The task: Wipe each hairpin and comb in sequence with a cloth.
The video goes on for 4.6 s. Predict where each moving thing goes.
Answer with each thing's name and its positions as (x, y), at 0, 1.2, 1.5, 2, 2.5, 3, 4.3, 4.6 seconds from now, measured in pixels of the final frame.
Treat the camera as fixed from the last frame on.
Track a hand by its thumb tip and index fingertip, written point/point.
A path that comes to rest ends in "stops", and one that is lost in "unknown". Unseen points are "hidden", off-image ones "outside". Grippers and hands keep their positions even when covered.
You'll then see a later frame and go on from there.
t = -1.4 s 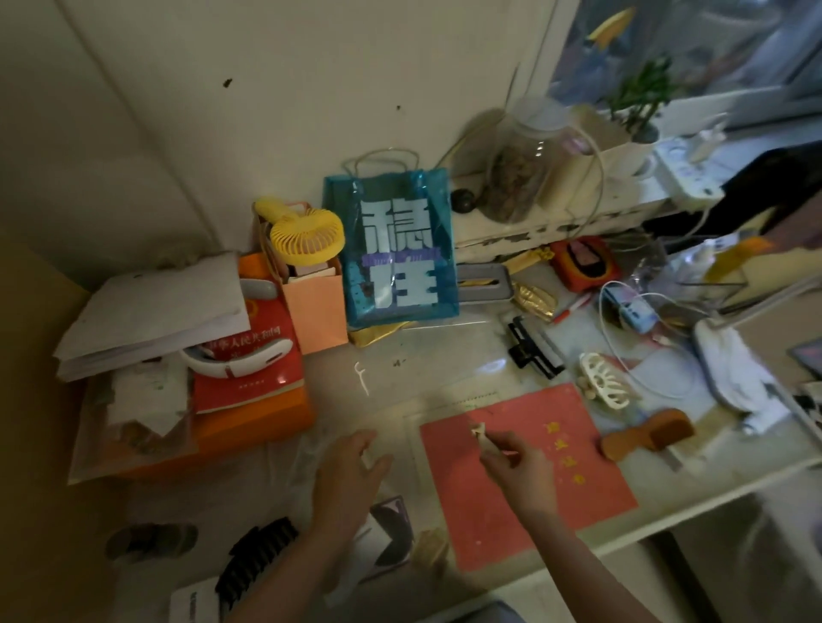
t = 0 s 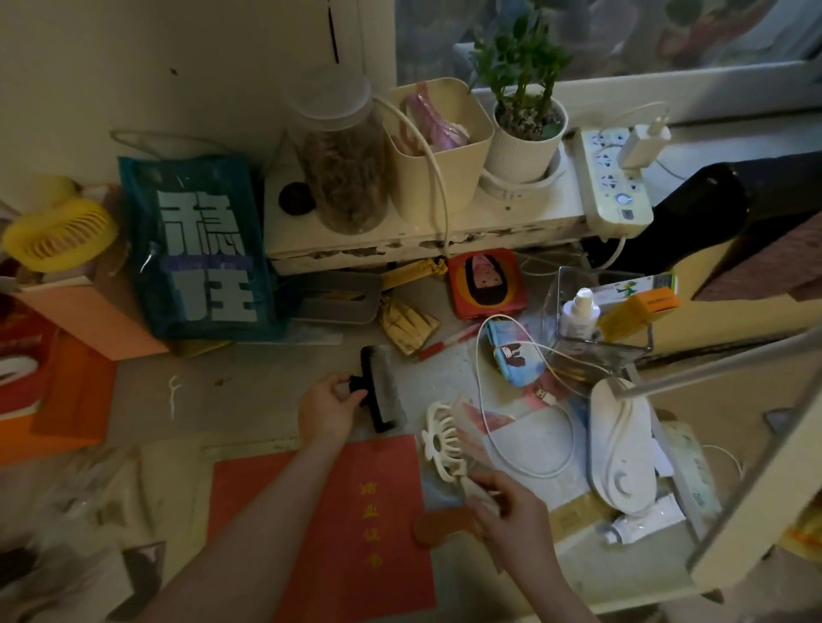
small beige cloth: (477, 493) (373, 445) (378, 460) (366, 538) (401, 520) (410, 543) (424, 567) (366, 487)
black and clear hair claw: (379, 388) (247, 556) outside hidden outside outside outside outside
left hand: (363, 387)/(350, 376) (248, 468)/(227, 431) (220, 519)/(188, 480) outside/(198, 420) (246, 552)/(246, 486) (173, 585)/(212, 452) (241, 550)/(234, 502) (230, 571)/(218, 537)
right hand: (463, 501)/(465, 480) (350, 496)/(370, 408) (343, 514)/(361, 422) outside/(345, 437) (394, 543)/(374, 450) (413, 548)/(394, 502) (417, 605)/(425, 517) (362, 494)/(349, 457)

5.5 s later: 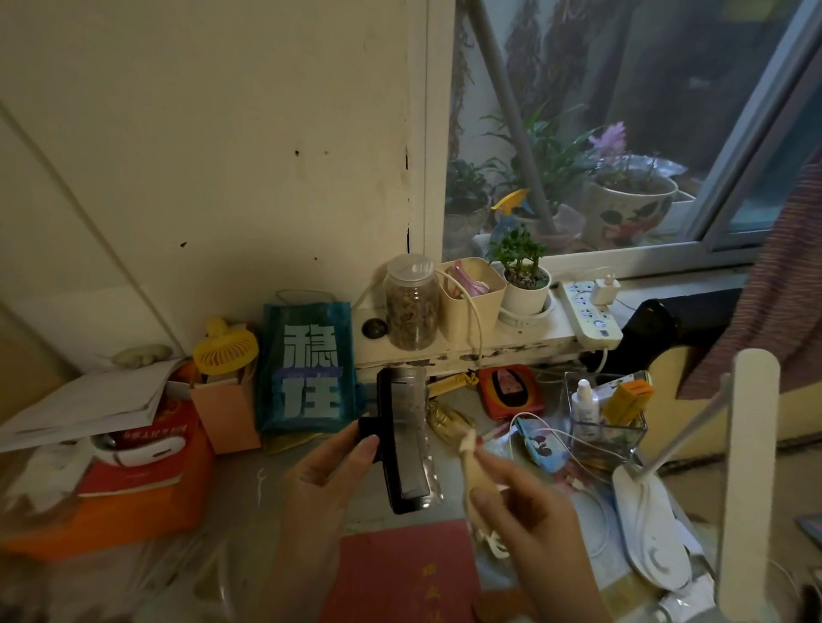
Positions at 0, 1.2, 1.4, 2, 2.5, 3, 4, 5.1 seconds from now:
small beige cloth: (475, 475) (474, 471) (469, 484) (473, 476) (460, 483) (495, 479) (503, 482) outside
black and clear hair claw: (405, 437) (452, 492) (451, 507) (449, 497) (427, 490) (428, 480) (428, 489) outside
left hand: (376, 438)/(374, 418) (438, 457)/(426, 404) (451, 469)/(439, 421) (447, 472)/(433, 431) (422, 467)/(416, 439) (396, 459)/(387, 432) (402, 517)/(385, 470) outside
right hand: (468, 497)/(466, 456) (461, 474)/(453, 452) (452, 484)/(444, 460) (461, 488)/(459, 457) (454, 491)/(440, 455) (489, 484)/(486, 457) (479, 517)/(482, 466) outside

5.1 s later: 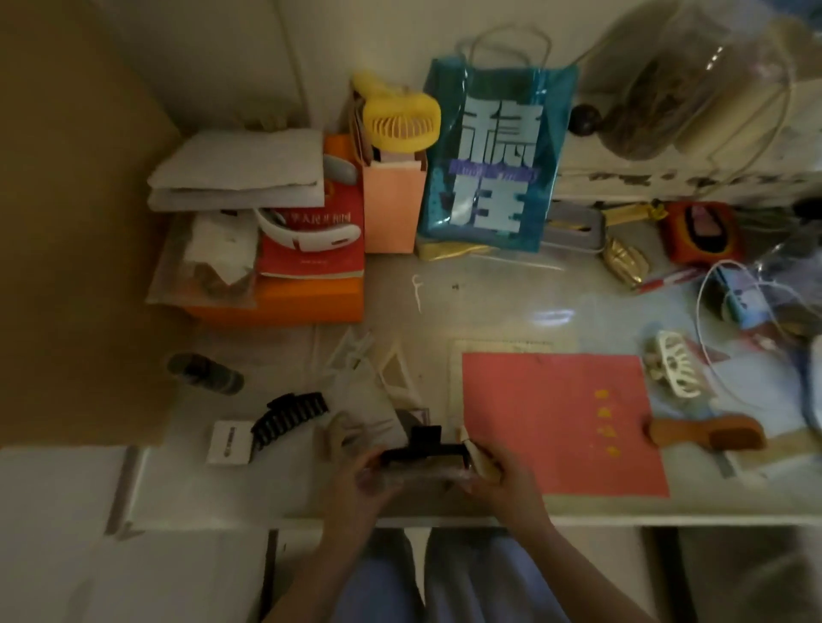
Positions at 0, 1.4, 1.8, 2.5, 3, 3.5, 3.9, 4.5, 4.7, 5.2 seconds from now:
small beige cloth: (480, 460) (587, 457) (771, 448) outside outside outside outside outside outside outside
black and clear hair claw: (425, 460) (382, 453) (382, 453) (382, 453) (382, 453) hidden hidden hidden hidden hidden
brown wooden comb: (706, 432) (706, 432) (706, 432) (718, 433) (760, 422) outside outside outside outside outside
left hand: (403, 488)/(389, 447) (499, 458)/(492, 416) (668, 442)/(653, 406) (693, 453)/(682, 432) (729, 461)/(730, 444) outside outside outside outside outside
right hand: (461, 486)/(468, 445) (567, 469)/(579, 451) (746, 457)/(762, 436) (812, 463)/(819, 435) outside outside outside outside outside outside

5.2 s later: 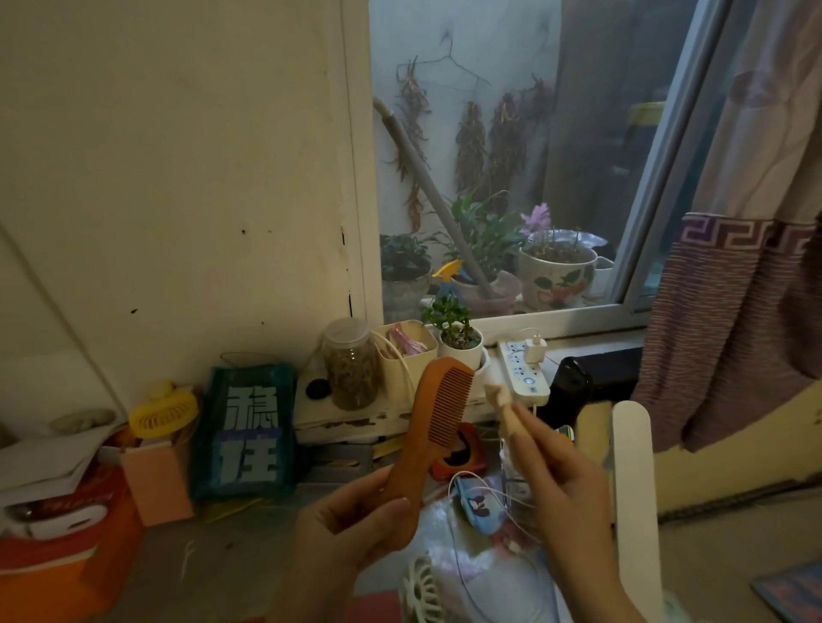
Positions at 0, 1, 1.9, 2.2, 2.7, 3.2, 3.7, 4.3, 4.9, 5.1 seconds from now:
small beige cloth: (507, 415) (465, 429) (480, 430) (496, 447) (452, 473) (496, 462) (446, 465) (510, 471) (485, 513) (446, 530)
brown wooden comb: (423, 443) (434, 460) (432, 490) (420, 469) (424, 473) (426, 471) (420, 484) (432, 494) (422, 526) (383, 551)
left hand: (410, 523)/(406, 475) (427, 537)/(425, 495) (382, 459)/(380, 448) (363, 460)/(356, 453) (379, 472)/(371, 468) (378, 474)/(368, 474) (387, 478)/(376, 479) (381, 486)/(372, 486) (362, 509)/(355, 513) (328, 541)/(322, 546)
right hand: (511, 431)/(511, 398) (458, 443)/(447, 427) (480, 449)/(475, 430) (488, 463)/(494, 427) (459, 487)/(455, 455) (504, 473)/(499, 450) (447, 479)/(444, 455) (512, 476)/(511, 460) (493, 518)/(481, 503) (450, 555)/(437, 527)

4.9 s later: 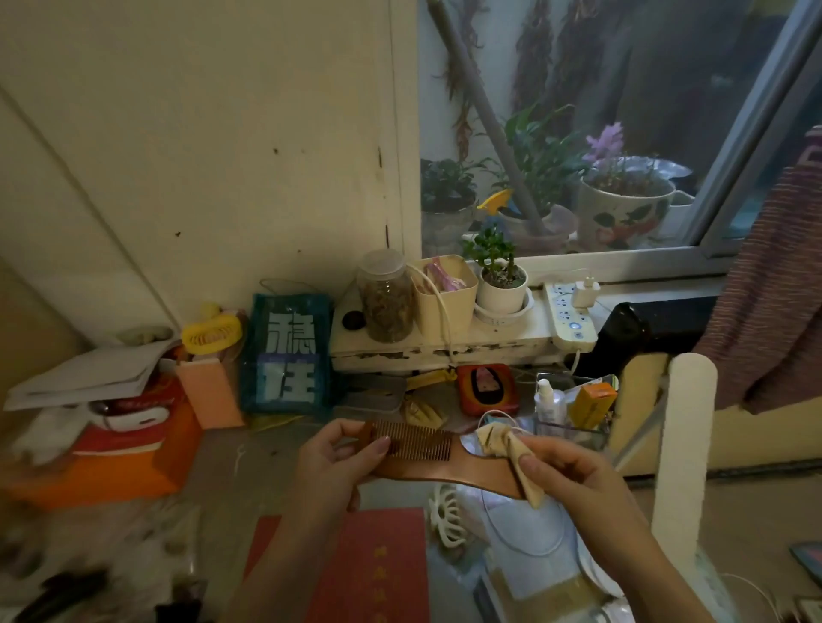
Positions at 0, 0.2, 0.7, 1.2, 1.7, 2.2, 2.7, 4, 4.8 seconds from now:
small beige cloth: (511, 453) (469, 466) (374, 531) (275, 543) (247, 547) (238, 556) (243, 553) (499, 530) (492, 494)
brown wooden comb: (443, 460) (403, 478) (308, 562) (207, 546) (218, 511) (225, 515) (224, 519) (235, 517) (235, 517)
left hand: (385, 438)/(378, 441) (351, 463)/(345, 468) (258, 561)/(253, 556) (177, 534)/(176, 520) (221, 485)/(229, 476) (236, 484)/(243, 473) (237, 488)/(243, 478) (440, 507)/(432, 510) (436, 494)/(428, 504)
right hand: (518, 459)/(508, 444) (471, 488)/(460, 462) (374, 549)/(370, 528) (275, 556)/(268, 550) (246, 550)/(244, 548) (230, 560)/(242, 548) (233, 562)/(245, 550) (494, 538)/(494, 525) (490, 502)/(487, 489)

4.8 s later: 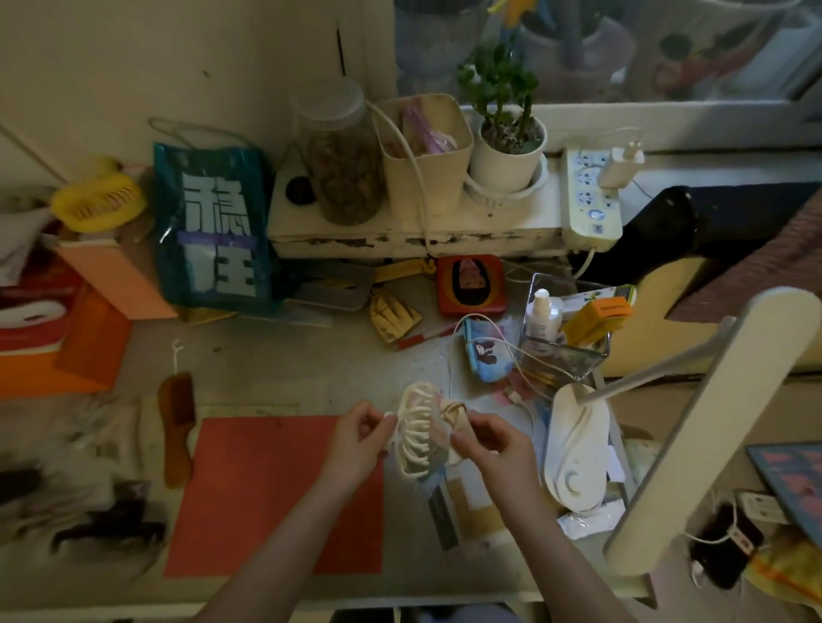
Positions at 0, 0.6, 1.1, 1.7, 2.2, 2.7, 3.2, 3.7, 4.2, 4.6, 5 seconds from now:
small beige cloth: (459, 425) (410, 366) (339, 322) (335, 425) (355, 475) (371, 341) (342, 388) (339, 440) (487, 407) (436, 409) (436, 437)
cream hair claw: (416, 430) (369, 367) (332, 378) (326, 344) (314, 318) (354, 363) (356, 395) (340, 355) (357, 377) (384, 398) (387, 410)
left hand: (394, 417)/(382, 430) (342, 375)/(347, 344) (292, 399)/(312, 353) (280, 353)/(301, 303) (258, 319)/(287, 277) (313, 376)/(332, 324) (325, 400)/(341, 347) (304, 368)/(317, 322) (302, 389)/(335, 336) (333, 391)/(362, 353) (343, 444)/(360, 378)
right hand: (455, 435)/(454, 420) (409, 378)/(401, 348) (333, 341)/(325, 252) (340, 457)/(318, 395) (372, 487)/(332, 456) (360, 358)/(346, 288) (345, 408)/(318, 363) (342, 495)/(307, 459) (496, 410)/(477, 360) (372, 451)/(399, 354) (418, 398)/(401, 361)

